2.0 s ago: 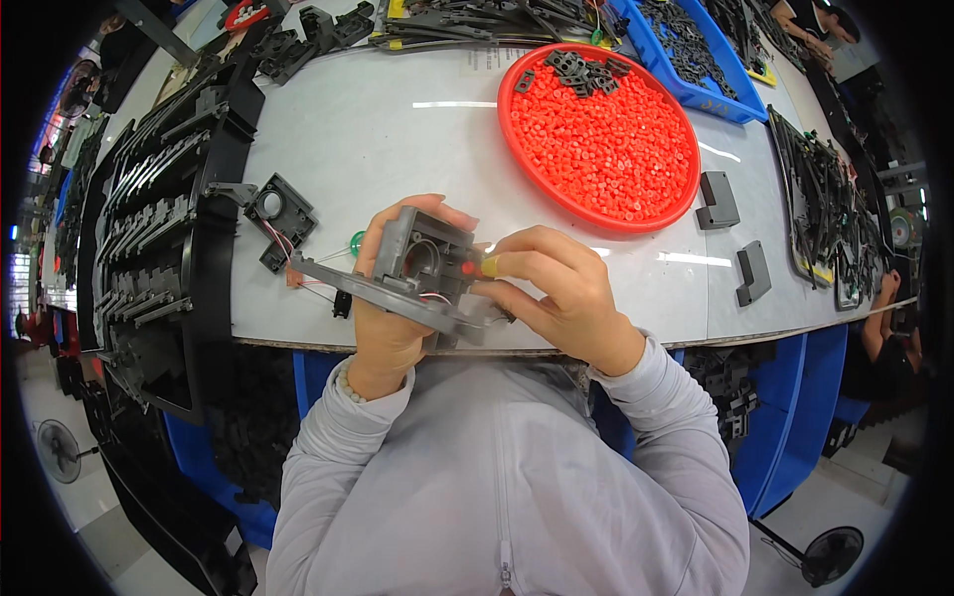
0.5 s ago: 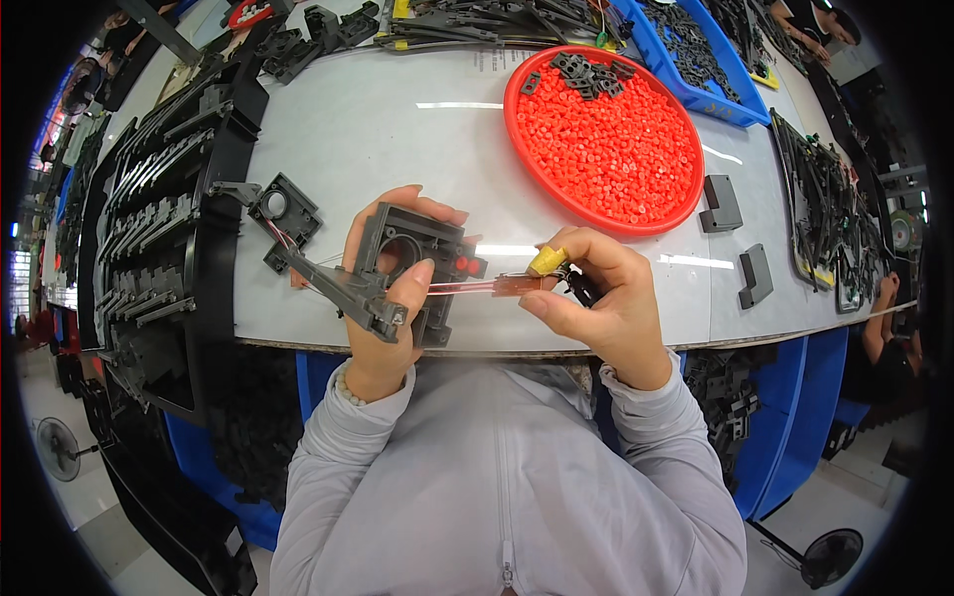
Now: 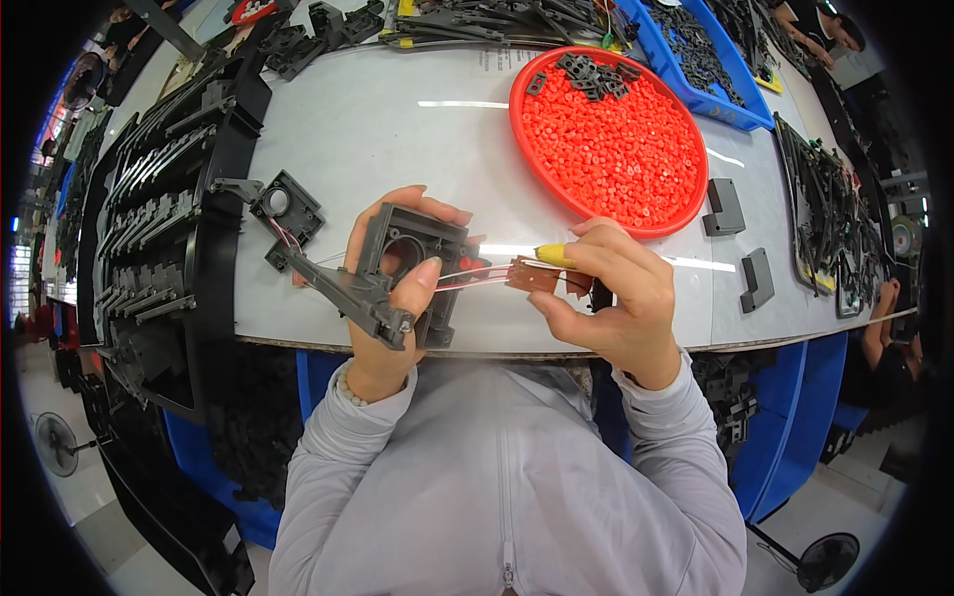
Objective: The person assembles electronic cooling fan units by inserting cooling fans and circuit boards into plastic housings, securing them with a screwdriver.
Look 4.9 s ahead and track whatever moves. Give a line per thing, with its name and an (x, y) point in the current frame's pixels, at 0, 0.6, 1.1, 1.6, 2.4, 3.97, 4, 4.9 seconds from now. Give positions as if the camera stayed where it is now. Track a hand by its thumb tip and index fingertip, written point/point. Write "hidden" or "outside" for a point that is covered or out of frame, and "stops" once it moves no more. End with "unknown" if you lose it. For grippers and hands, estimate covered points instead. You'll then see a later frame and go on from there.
gray plastic housing with arm and wires: (410, 276) (420, 278) (424, 279) (427, 284) (429, 282) (445, 283) (446, 283) (453, 284)
round green wired speaker: hidden hidden hidden hidden (536, 262) (452, 267) stops
small brown circuit board: (537, 277) (492, 277) (494, 276) (485, 273) (487, 276) hidden hidden hidden
left hand: (435, 265)/(419, 186) (440, 274)/(431, 191) (458, 300)/(440, 201) (459, 314)/(435, 207) (453, 296)/(437, 200) (417, 312)/(490, 230) (418, 310)/(488, 227) (398, 305)/(483, 219)
right hand: (535, 292)/(547, 255) (501, 291)/(510, 263) (501, 289)/(517, 269) (493, 298)/(513, 275) (547, 253)/(522, 235) (469, 282)/(474, 254) stops

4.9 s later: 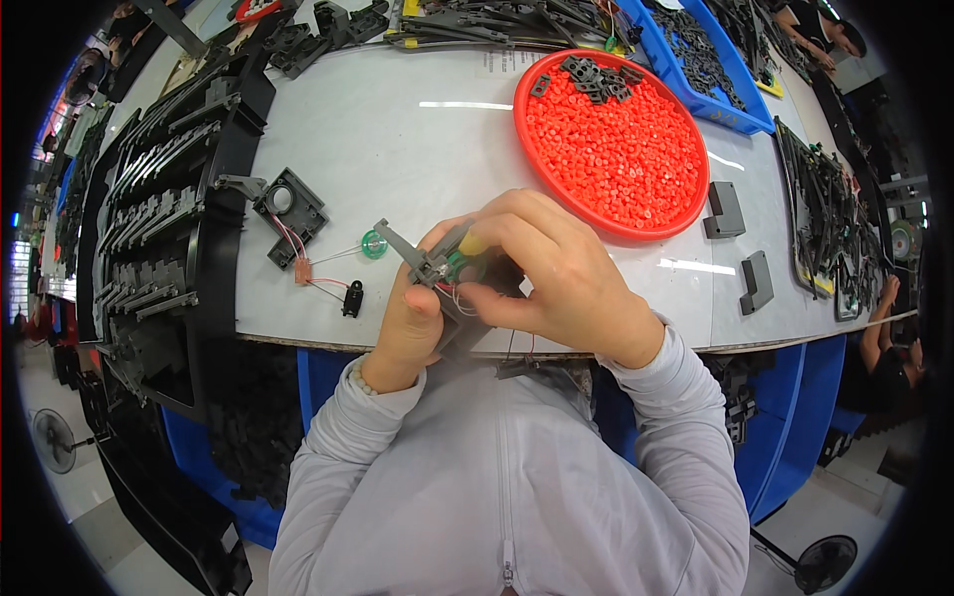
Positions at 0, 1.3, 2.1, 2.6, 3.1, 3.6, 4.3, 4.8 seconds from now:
gray plastic housing with arm and wires: (459, 283) (451, 262) (448, 260) (438, 248) (421, 257) (411, 264) (445, 280) (443, 274)
round green wired speaker: (458, 265) (455, 316) (446, 245) (439, 239) (397, 232) (384, 250) (432, 269) (434, 262)
small brown circuit board: hidden hidden hidden hidden (472, 247) (462, 239) (502, 270) (497, 262)
left hand: (405, 303)/(488, 219) (404, 286)/(480, 209) (468, 251)/(486, 214) (449, 240)/(454, 197) (416, 224)/(418, 182) (401, 239)/(378, 187) (450, 258)/(428, 201) (457, 254)/(433, 203)
right hand: (479, 283)/(479, 248) (481, 331)/(475, 299) (476, 273)/(474, 234) (474, 297)/(471, 282) (541, 294)/(548, 278) (506, 312)/(513, 303) (498, 304)/(504, 318) (492, 292)/(493, 303)

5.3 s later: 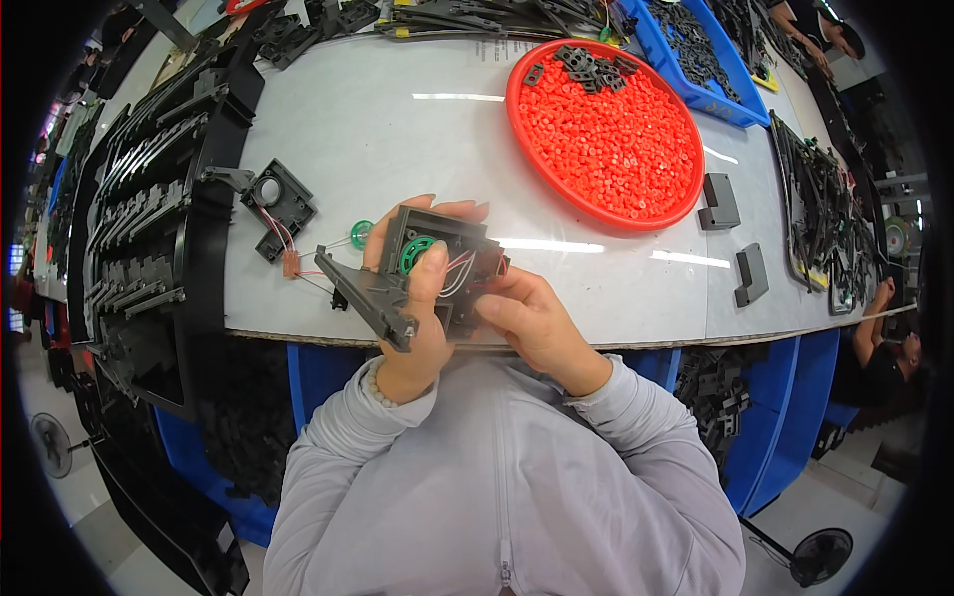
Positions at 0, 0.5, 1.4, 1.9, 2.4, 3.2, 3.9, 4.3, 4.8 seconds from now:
gray plastic housing with arm and wires: (432, 268) (425, 262) (433, 260) (434, 259) (440, 262) (442, 254) (447, 258) (472, 257) (465, 265)
gray plastic cover: (718, 201) (718, 201) (718, 201) (718, 201) (718, 201) (718, 201) (718, 201) (719, 200) (559, 265)
round green wired speaker: (417, 255) (400, 246) (423, 249) (430, 247) (438, 253) (436, 242) (424, 230) (443, 227) (442, 242)
small brown circuit board: (490, 262) (476, 254) (474, 252) (475, 256) (483, 258) (493, 255) (492, 256) (516, 256) (512, 256)
left hand: (434, 246)/(427, 199) (417, 238)/(413, 196) (440, 240)/(424, 197) (449, 242)/(432, 197) (458, 244)/(441, 198) (456, 234)/(442, 192) (438, 225)/(441, 190) (455, 224)/(464, 191) (449, 238)/(457, 198)
right hand: (475, 299)/(454, 277) (496, 288)/(488, 245) (500, 292)/(480, 254) (508, 294)/(483, 260) (515, 287)/(490, 252) (530, 289)/(500, 246) (725, 204)/(741, 187) (721, 191)/(733, 177) (564, 300)/(571, 219)

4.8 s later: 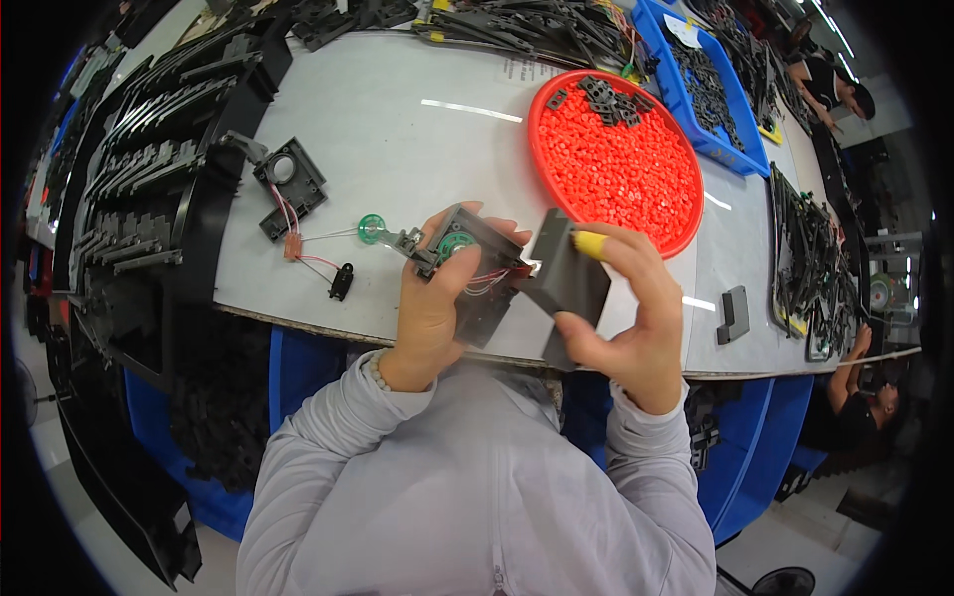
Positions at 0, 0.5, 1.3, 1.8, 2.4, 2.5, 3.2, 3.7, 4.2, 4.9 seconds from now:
gray plastic housing with arm and wires: (474, 271) (447, 277) (449, 274) (446, 276) (442, 278) (444, 275) (440, 270) (430, 262) (448, 270) (463, 267)
gray plastic cover: (566, 283) (508, 280) (494, 282) (473, 279) (479, 284) (475, 280) (468, 273) (452, 265) (484, 275) (491, 285)
left hand: (466, 243)/(474, 207) (392, 312)/(485, 208) (435, 314)/(470, 211) (389, 300)/(467, 205) (417, 305)/(463, 209) (414, 302)/(462, 209) (378, 259)/(472, 221) (405, 232)/(463, 209) (467, 271)/(470, 204) (482, 271)/(469, 207)
right hand: (566, 317)/(585, 242) (515, 320)/(519, 248) (487, 337)/(509, 237) (478, 364)/(521, 237) (482, 366)/(520, 243) (481, 365)/(519, 241) (474, 361)/(517, 244) (454, 349)/(505, 237) (471, 353)/(515, 240) (479, 344)/(520, 232)

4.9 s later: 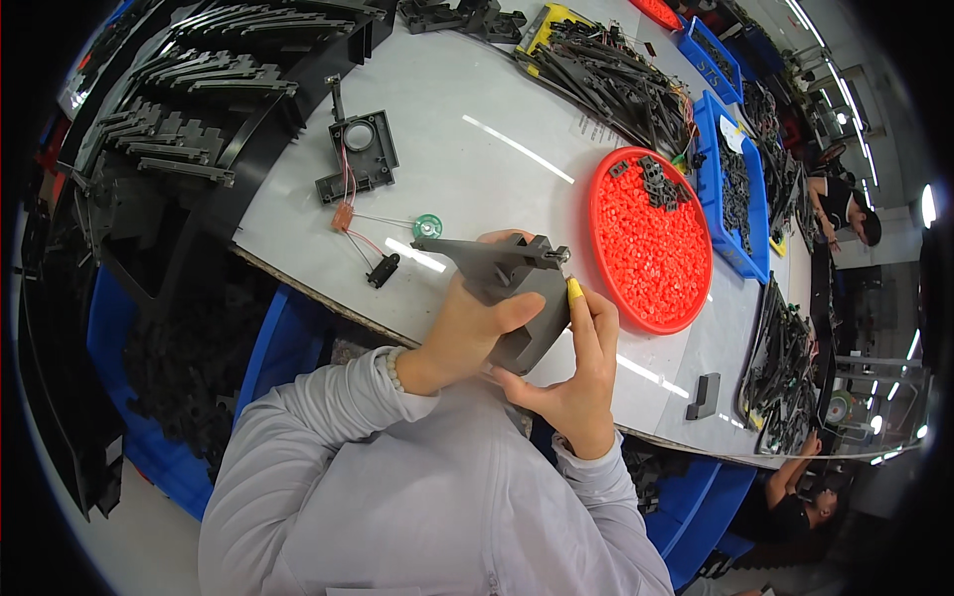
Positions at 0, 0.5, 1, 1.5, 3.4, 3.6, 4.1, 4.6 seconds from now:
gray plastic housing with arm and wires: (511, 292) (520, 296) (509, 297) (515, 279) (493, 300) (234, 260) (123, 209) (122, 229)
gray plastic cover: (534, 316) (539, 322) (527, 304) (535, 288) (513, 308) (262, 246) (135, 192) (139, 223)
left hand: (536, 301)/(529, 240) (551, 312)/(537, 241) (521, 293)/(537, 224) (505, 274)/(537, 234) (485, 275)/(517, 249) (266, 289)/(239, 203) (145, 195)/(113, 191) (148, 240)/(92, 198)
right hand: (499, 365)/(572, 278) (499, 371)/(574, 283) (550, 330)/(541, 279) (528, 330)/(573, 269) (549, 354)/(538, 313) (567, 313)/(547, 277) (556, 304)/(543, 277) (540, 307)/(530, 280)

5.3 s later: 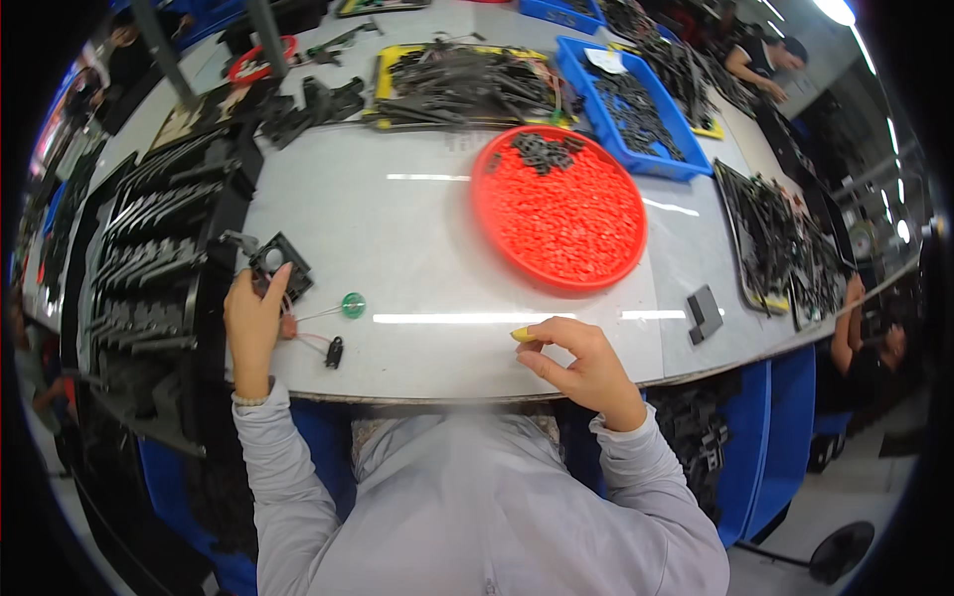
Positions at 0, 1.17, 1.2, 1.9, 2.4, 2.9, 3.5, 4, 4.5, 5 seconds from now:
gray plastic housing with arm and wires: (279, 268) (432, 273) (435, 271) (445, 227) (443, 231) (445, 231) hidden hidden (444, 230) (445, 230)
left hand: (285, 266)/(267, 287) (361, 248)/(429, 222) (367, 245)/(435, 222) (408, 197)/(473, 190) (415, 205)/(476, 198) (423, 208)/(479, 199) unknown
right hand: (527, 354)/(523, 334) (548, 242)/(553, 239) (546, 243)/(552, 239) (559, 230)/(562, 220) (582, 224)/(582, 218) (562, 232)/(566, 223) (567, 245)/(568, 241) (569, 246)/(570, 239) (552, 229)/(558, 219) (562, 249)/(566, 237)

